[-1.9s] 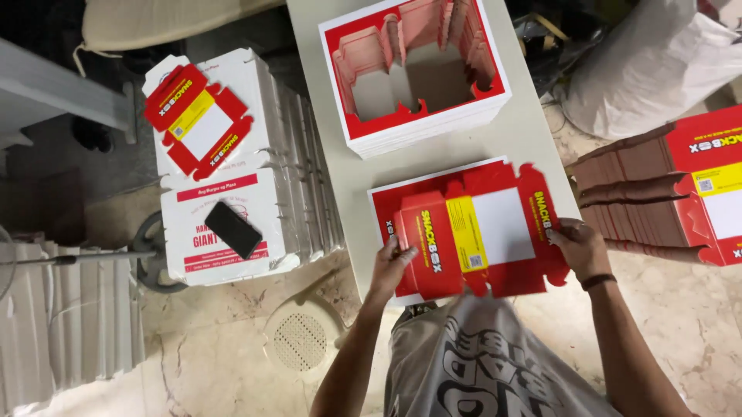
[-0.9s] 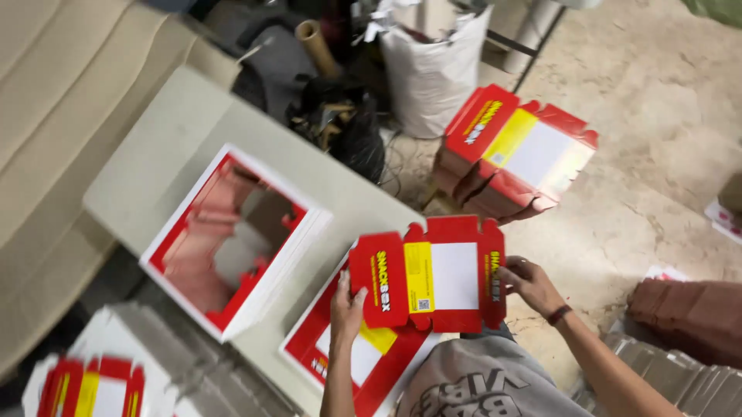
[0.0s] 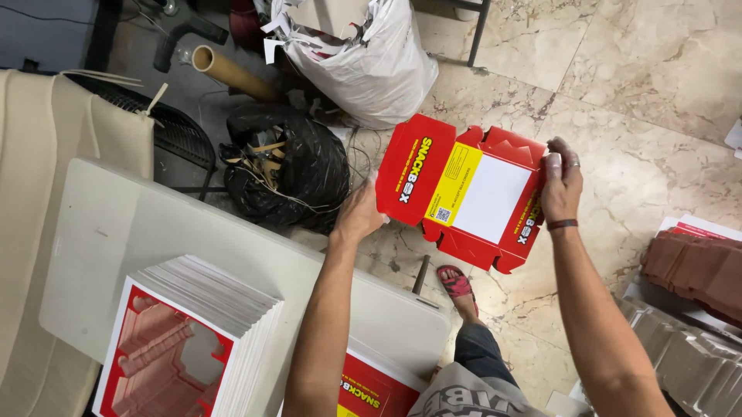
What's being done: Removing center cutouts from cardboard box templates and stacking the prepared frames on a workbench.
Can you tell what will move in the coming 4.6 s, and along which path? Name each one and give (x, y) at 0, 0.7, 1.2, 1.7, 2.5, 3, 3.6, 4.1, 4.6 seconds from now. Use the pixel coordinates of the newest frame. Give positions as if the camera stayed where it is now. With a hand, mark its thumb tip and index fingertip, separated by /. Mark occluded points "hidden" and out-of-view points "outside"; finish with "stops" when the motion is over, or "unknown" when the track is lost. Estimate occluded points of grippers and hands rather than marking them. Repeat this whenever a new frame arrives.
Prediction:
red Snackbox cardboard cutouts: (464, 191) (445, 209) stops
red Snackbox cardboard cutouts: (362, 392) (362, 392) (358, 391) (352, 393) (348, 391) (342, 404) (378, 395) outside outside
red and white cardboard template frames: (362, 388) (362, 388) (359, 387) (353, 389) (350, 388) (345, 399) (380, 390) outside outside
left hand: (388, 219)/(375, 171) (333, 409)/(302, 403) outside outside outside outside outside outside outside
right hand: (556, 155)/(556, 141) (455, 290)/(454, 278) (406, 357)/(408, 350) (393, 369)/(403, 357) (391, 393)/(400, 370) outside/(388, 405) (428, 392)/(441, 358) outside/(420, 391) outside

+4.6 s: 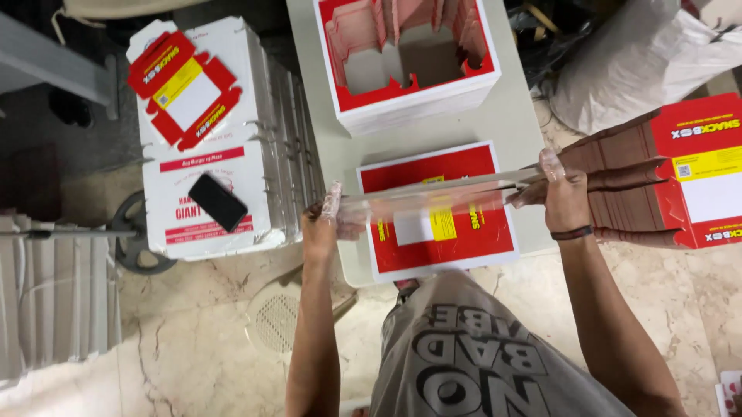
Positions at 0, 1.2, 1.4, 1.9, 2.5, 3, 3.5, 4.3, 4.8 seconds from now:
red Snackbox cardboard cutouts: (438, 195) (441, 230) (442, 230) (454, 226) (458, 214) (452, 213) (453, 218) (460, 213) (458, 211)
red and white cardboard template frames: (438, 195) (441, 230) (444, 231) (456, 227) (460, 215) (453, 213) (455, 218) (462, 214) (462, 212)
left hand: (333, 188)/(350, 205) (472, 262)/(481, 217) (475, 257)/(484, 212) (481, 262)/(493, 219) (479, 261)/(492, 214) (478, 245)/(494, 212) (458, 265)/(488, 231) (447, 261)/(475, 230) (451, 261)/(466, 230)
right hand: (543, 154)/(528, 177) (504, 270)/(495, 269) (505, 271)/(507, 267) (497, 246)/(506, 262) (489, 187)/(496, 209) (523, 186)/(524, 181) (471, 265)/(476, 269) (486, 257)/(484, 272) (472, 271)/(471, 271)

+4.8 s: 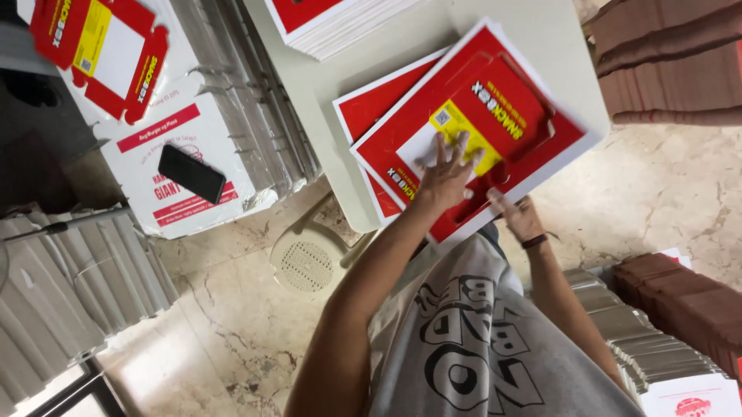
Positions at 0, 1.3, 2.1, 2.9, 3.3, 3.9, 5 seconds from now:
red Snackbox cardboard cutouts: (467, 136) (474, 131) (454, 152) (451, 147) (451, 137) (451, 137) (470, 146)
red and white cardboard template frames: (472, 136) (476, 132) (458, 152) (454, 146) (451, 135) (450, 132) (470, 143)
left hand: (467, 191)/(481, 151) (420, 192)/(445, 137) (408, 202)/(385, 189) (522, 190)/(524, 162) (525, 165)/(539, 114) (531, 162)/(533, 111) (534, 178)/(528, 130)
right hand: (493, 198)/(492, 196) (434, 229)/(455, 213) (514, 196)/(532, 199) (533, 171)/(553, 192) (535, 151)/(568, 170) (535, 147)/(546, 164) (552, 164)/(557, 187)

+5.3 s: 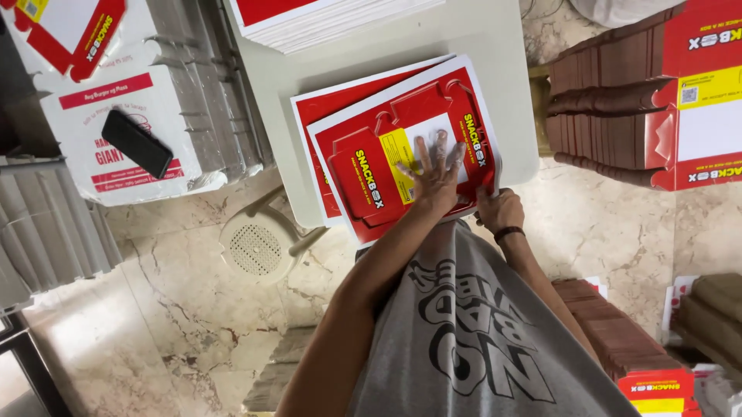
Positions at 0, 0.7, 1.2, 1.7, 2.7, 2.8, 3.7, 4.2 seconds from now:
red Snackbox cardboard cutouts: (408, 155) (410, 154) (408, 149) (406, 154) (411, 158) (410, 158) (399, 138) (401, 139)
red and white cardboard template frames: (408, 153) (411, 152) (409, 147) (407, 151) (411, 153) (410, 153) (396, 154) (391, 159)
left hand: (449, 194)/(459, 146) (416, 209)/(421, 158) (414, 205)/(421, 147) (405, 201)/(424, 150) (333, 137)/(335, 92) (334, 139)/(337, 93) (321, 132)/(316, 96) (323, 137)/(322, 103)
right hand: (474, 189)/(485, 205) (451, 205)/(450, 211) (424, 202)/(429, 228) (421, 206)/(429, 201) (491, 183)/(506, 169) (483, 182)/(501, 156) (483, 177)/(496, 159) (451, 146)/(474, 101)

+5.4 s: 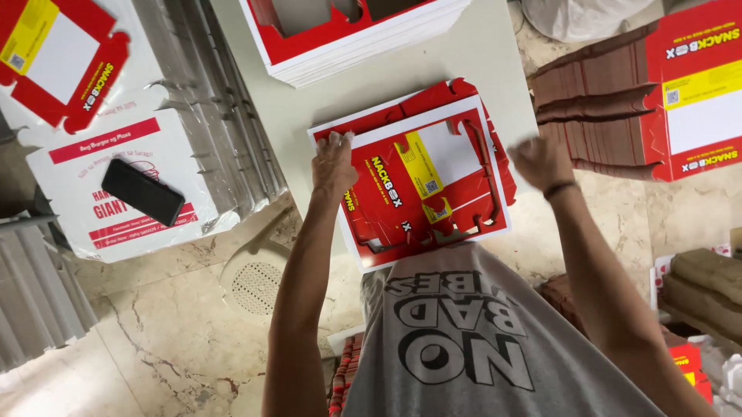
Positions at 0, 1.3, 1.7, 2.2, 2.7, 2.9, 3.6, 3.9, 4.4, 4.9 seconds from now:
red and white cardboard template frames: (420, 183) (408, 170) (413, 170) (411, 171) (407, 169) (406, 165) (408, 173) (410, 173) (413, 173) (422, 167)
left hand: (347, 169)/(349, 137) (363, 221)/(333, 218) (340, 194)/(308, 178) (338, 185)/(319, 173) (342, 186)/(321, 172) (340, 185)/(318, 171) (341, 185)/(321, 170) (343, 165)/(330, 120) (332, 161)/(335, 127) (342, 161)/(339, 131)
right hand: (506, 159)/(520, 148) (490, 179)/(505, 176) (494, 173)/(504, 164) (495, 173)/(503, 160) (495, 176)/(502, 166) (497, 181)/(503, 177) (487, 179)/(501, 163) (484, 200)/(501, 182) (454, 114)/(445, 96) (448, 107)/(445, 88)

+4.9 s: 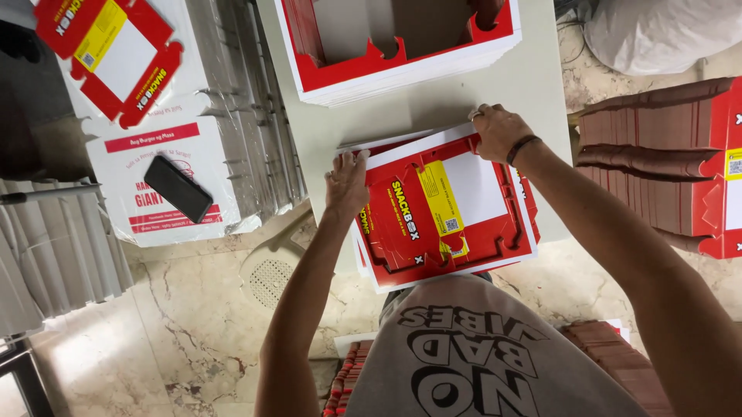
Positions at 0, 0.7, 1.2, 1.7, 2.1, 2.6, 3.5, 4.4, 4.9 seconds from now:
red Snackbox cardboard cutouts: (450, 197) (450, 197) (450, 197) (450, 197) (450, 197) (450, 197) (450, 197) (456, 213) (436, 222)
red and white cardboard template frames: (441, 204) (445, 204) (445, 219) (444, 218) (438, 217) (416, 175) outside outside outside
left hand: (362, 187)/(363, 157) (369, 185)/(369, 156) (374, 192)/(377, 165) (366, 198)/(366, 167) (358, 211)/(355, 183) (295, 153)/(288, 108) outside (411, 231)/(372, 221) (360, 240)/(351, 242)
right hand: (477, 147)/(477, 126) (536, 256)/(543, 251) (522, 260)/(538, 258) (520, 249)/(536, 234) (510, 240)/(521, 231) (523, 200)/(540, 174) (503, 4)/(529, 1) (519, 199)/(524, 189) (510, 230)/(519, 216)

